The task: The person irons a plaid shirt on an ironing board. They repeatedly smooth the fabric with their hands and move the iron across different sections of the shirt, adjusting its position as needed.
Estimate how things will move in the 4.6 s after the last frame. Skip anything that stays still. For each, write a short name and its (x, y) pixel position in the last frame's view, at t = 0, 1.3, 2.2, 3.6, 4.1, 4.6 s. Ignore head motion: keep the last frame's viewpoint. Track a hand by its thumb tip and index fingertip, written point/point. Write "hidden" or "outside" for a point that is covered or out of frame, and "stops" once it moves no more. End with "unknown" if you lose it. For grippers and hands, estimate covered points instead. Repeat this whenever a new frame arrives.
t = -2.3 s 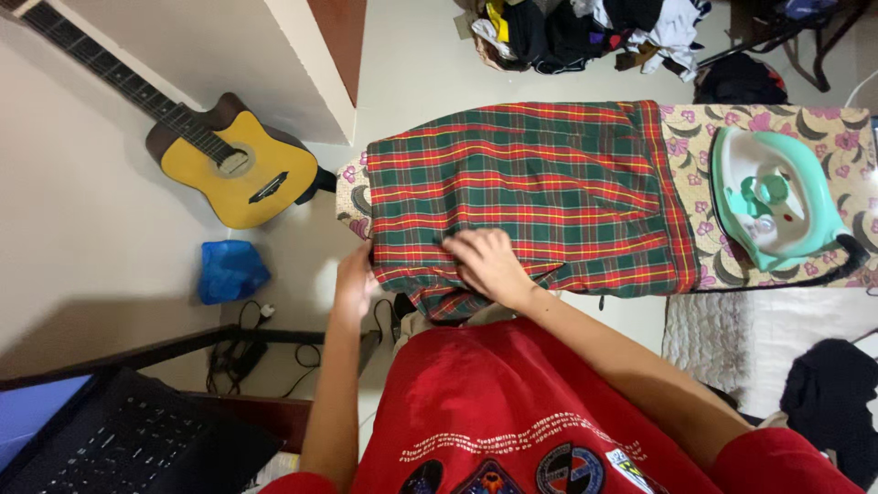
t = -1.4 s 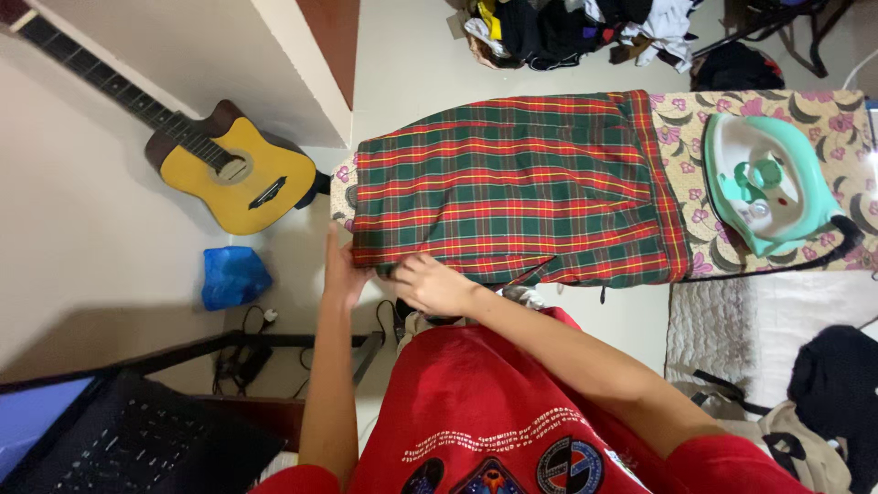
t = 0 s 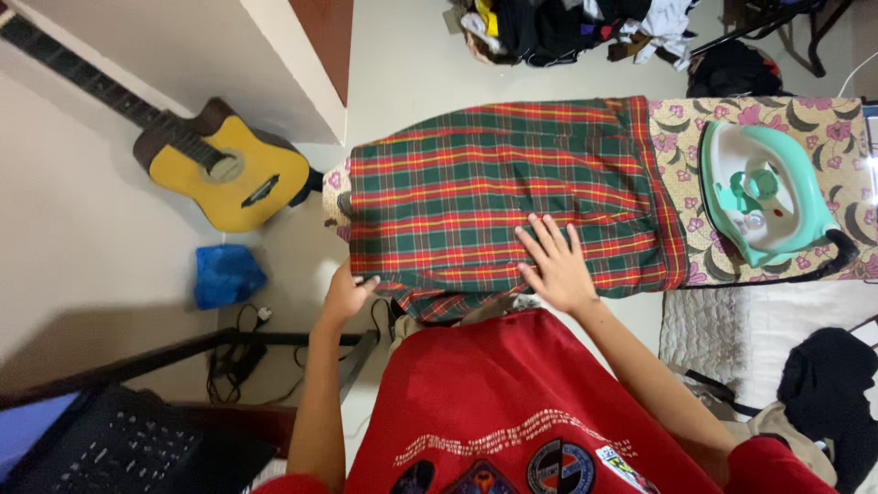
red and green plaid garment: (516, 199) (520, 203) (525, 196) (516, 173) (522, 183) (511, 199)
left hand: (377, 280)/(367, 254) (472, 227)/(463, 187) (491, 202)/(468, 163) (615, 173)/(611, 139) (482, 173)/(460, 136) (367, 168)/(345, 172)
right hand: (519, 266)/(518, 229) (558, 232)/(556, 197) (510, 222)/(512, 180) (638, 151)/(650, 124) (618, 188)/(643, 150) (540, 211)/(553, 174)

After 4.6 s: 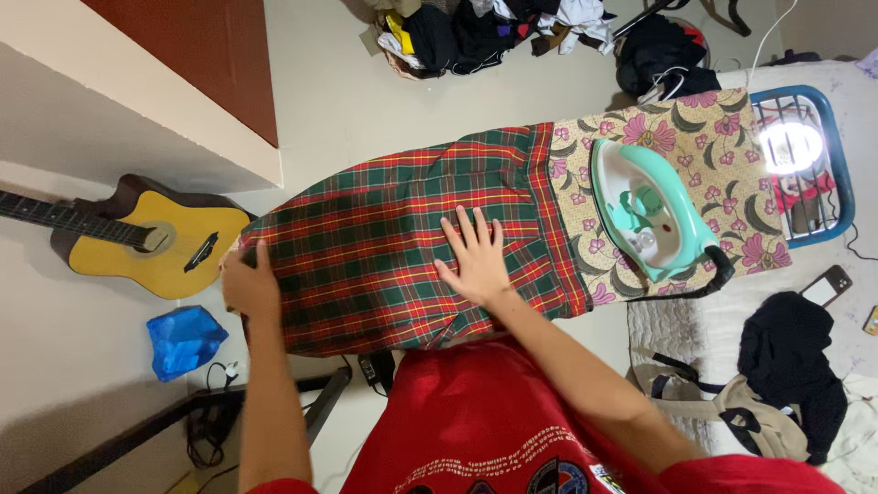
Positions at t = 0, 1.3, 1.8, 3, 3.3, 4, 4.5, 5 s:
red and green plaid garment: (412, 247) (402, 256) (377, 269) (398, 255) (390, 273) (389, 285) (393, 252) (393, 253)
mint green and white iron: (650, 210) (640, 213) (462, 233) (509, 215) (405, 226) (418, 246) (522, 248) (516, 267)
left hand: (258, 242)/(238, 249) (292, 268)/(266, 244) (293, 269)/(264, 245) (287, 272)/(261, 247) (284, 271)/(261, 245) (272, 274)/(257, 247) (271, 271)/(258, 246) (265, 275)/(219, 266)
right hand: (438, 258)/(448, 216) (633, 152)/(671, 172) (417, 223)/(465, 208) (467, 207)/(513, 198) (349, 227)/(394, 206) (367, 255)/(416, 229) (485, 272)/(506, 235) (475, 276)/(518, 258)

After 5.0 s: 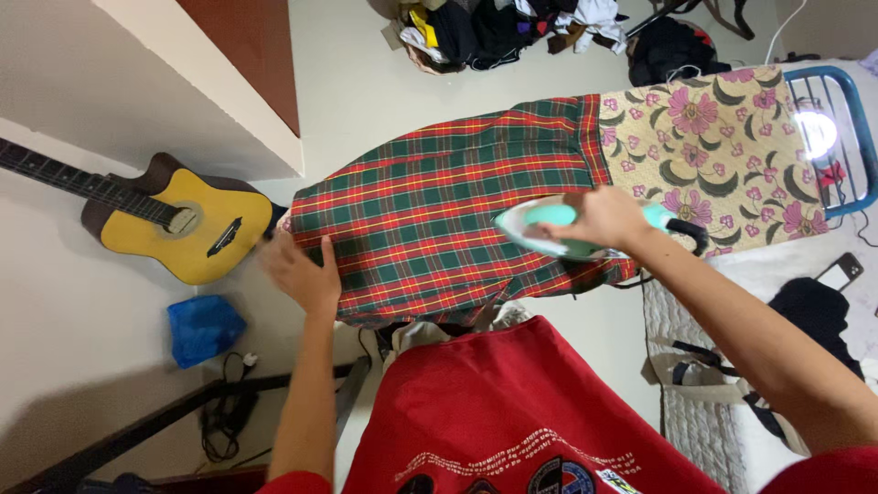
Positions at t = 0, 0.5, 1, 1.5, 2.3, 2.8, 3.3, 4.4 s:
red and green plaid garment: (456, 217) (463, 190) (451, 214) (453, 239) (453, 238) (460, 231) (458, 239) (460, 231)
mint green and white iron: (579, 226) (423, 232) (549, 179) (424, 194) (422, 189) (401, 191) (437, 192) (453, 189)
left hand: (327, 239)/(283, 229) (298, 248)/(283, 249) (292, 251)/(278, 254) (290, 255)/(277, 254) (289, 255)/(278, 254) (292, 248)/(283, 247) (290, 253)/(275, 267) (311, 222)/(303, 229)
right hand: (540, 235)/(577, 221) (364, 234)/(413, 224) (508, 167)/(552, 157) (432, 198)/(409, 171) (406, 201)/(421, 161) (345, 181)/(365, 156) (384, 186)/(406, 166) (403, 189)/(426, 165)

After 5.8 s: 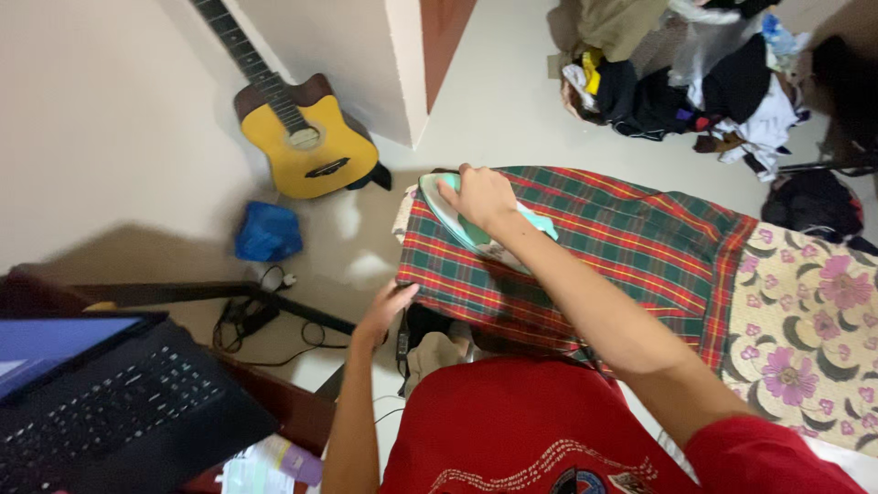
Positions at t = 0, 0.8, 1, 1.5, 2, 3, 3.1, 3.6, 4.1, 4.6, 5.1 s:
mint green and white iron: (480, 220) (518, 284) (554, 288) (698, 356) (683, 366) (700, 377) (705, 374) (700, 371) (609, 347) (707, 380) (509, 307)
left hand: (410, 286)/(416, 276) (398, 286)/(405, 287) (398, 287)/(404, 287) (428, 280)/(415, 255) (513, 316)/(505, 310) (501, 336)/(501, 312) (563, 360)/(566, 326) (582, 439)/(603, 418) (435, 261)/(435, 230) (433, 253)/(427, 222) (380, 263)/(396, 267)
right hand: (435, 179)/(466, 178) (471, 272)/(506, 274) (506, 282)/(537, 263) (662, 347)/(677, 318) (644, 346)/(662, 326) (665, 350)/(691, 335) (663, 348)/(686, 333) (665, 344)/(688, 333) (549, 338)/(564, 312) (666, 354)/(685, 333) (460, 277)/(485, 259)

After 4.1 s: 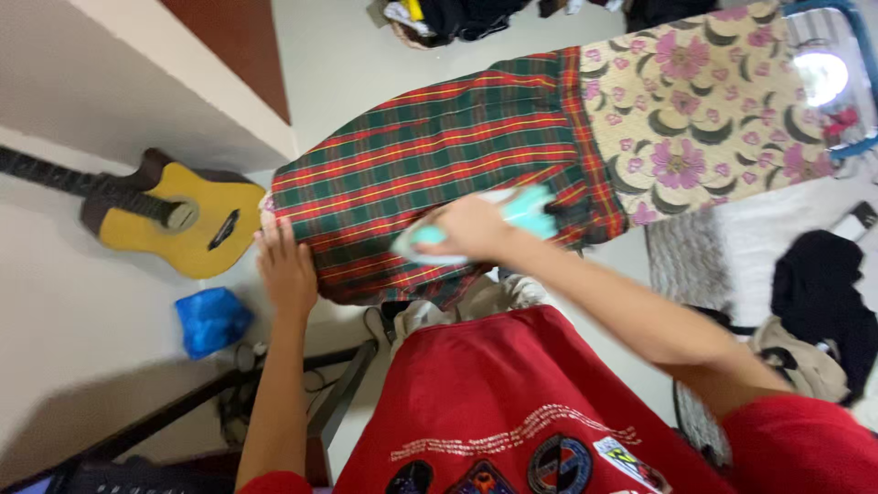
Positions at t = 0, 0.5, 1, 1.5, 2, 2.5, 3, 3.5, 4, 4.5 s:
mint green and white iron: (475, 226) (561, 202) (361, 250) (316, 239) (475, 195) (535, 186) (540, 201) (534, 206) (602, 153) (673, 139)
left hand: (304, 249)/(285, 223) (294, 243)/(271, 220) (278, 281)/(306, 276) (268, 327)/(297, 309) (369, 211)/(346, 180) (370, 205)/(346, 174) (368, 203)/(343, 172) (369, 205)/(344, 174) (367, 209)/(345, 179) (333, 220)/(293, 204)
right hand: (415, 251)/(427, 223) (520, 203)/(535, 176) (313, 248)/(336, 220) (275, 247)/(306, 221) (442, 170)/(472, 159) (511, 175)/(537, 160) (517, 183)/(542, 177) (515, 174)/(542, 173) (599, 103)/(628, 106) (672, 79)/(699, 91)

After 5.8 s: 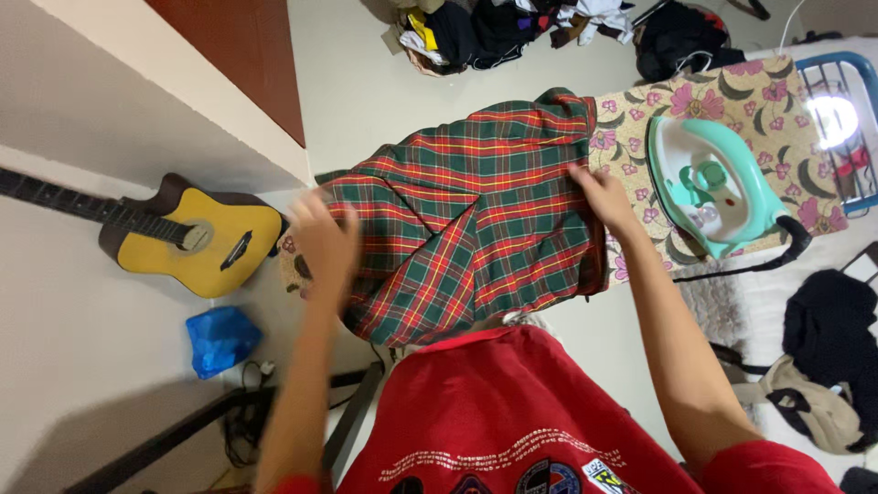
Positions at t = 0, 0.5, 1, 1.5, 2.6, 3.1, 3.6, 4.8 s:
red and green plaid garment: (464, 220) (460, 215) (448, 213) (446, 209) (474, 209) (472, 208) (457, 214) (459, 216)
left hand: (349, 211)/(323, 201) (426, 323)/(437, 303) (295, 219)/(274, 209) (396, 325)/(387, 318) (360, 305)/(345, 295) (335, 212)/(314, 225) (312, 256)/(289, 244) (372, 350)/(374, 341)
right hand: (576, 172)/(579, 185) (596, 274)/(598, 278) (598, 202)/(597, 217) (567, 290)/(594, 278) (631, 244)/(640, 247) (474, 260)/(449, 226) (491, 210)/(475, 177) (418, 311)/(406, 312)

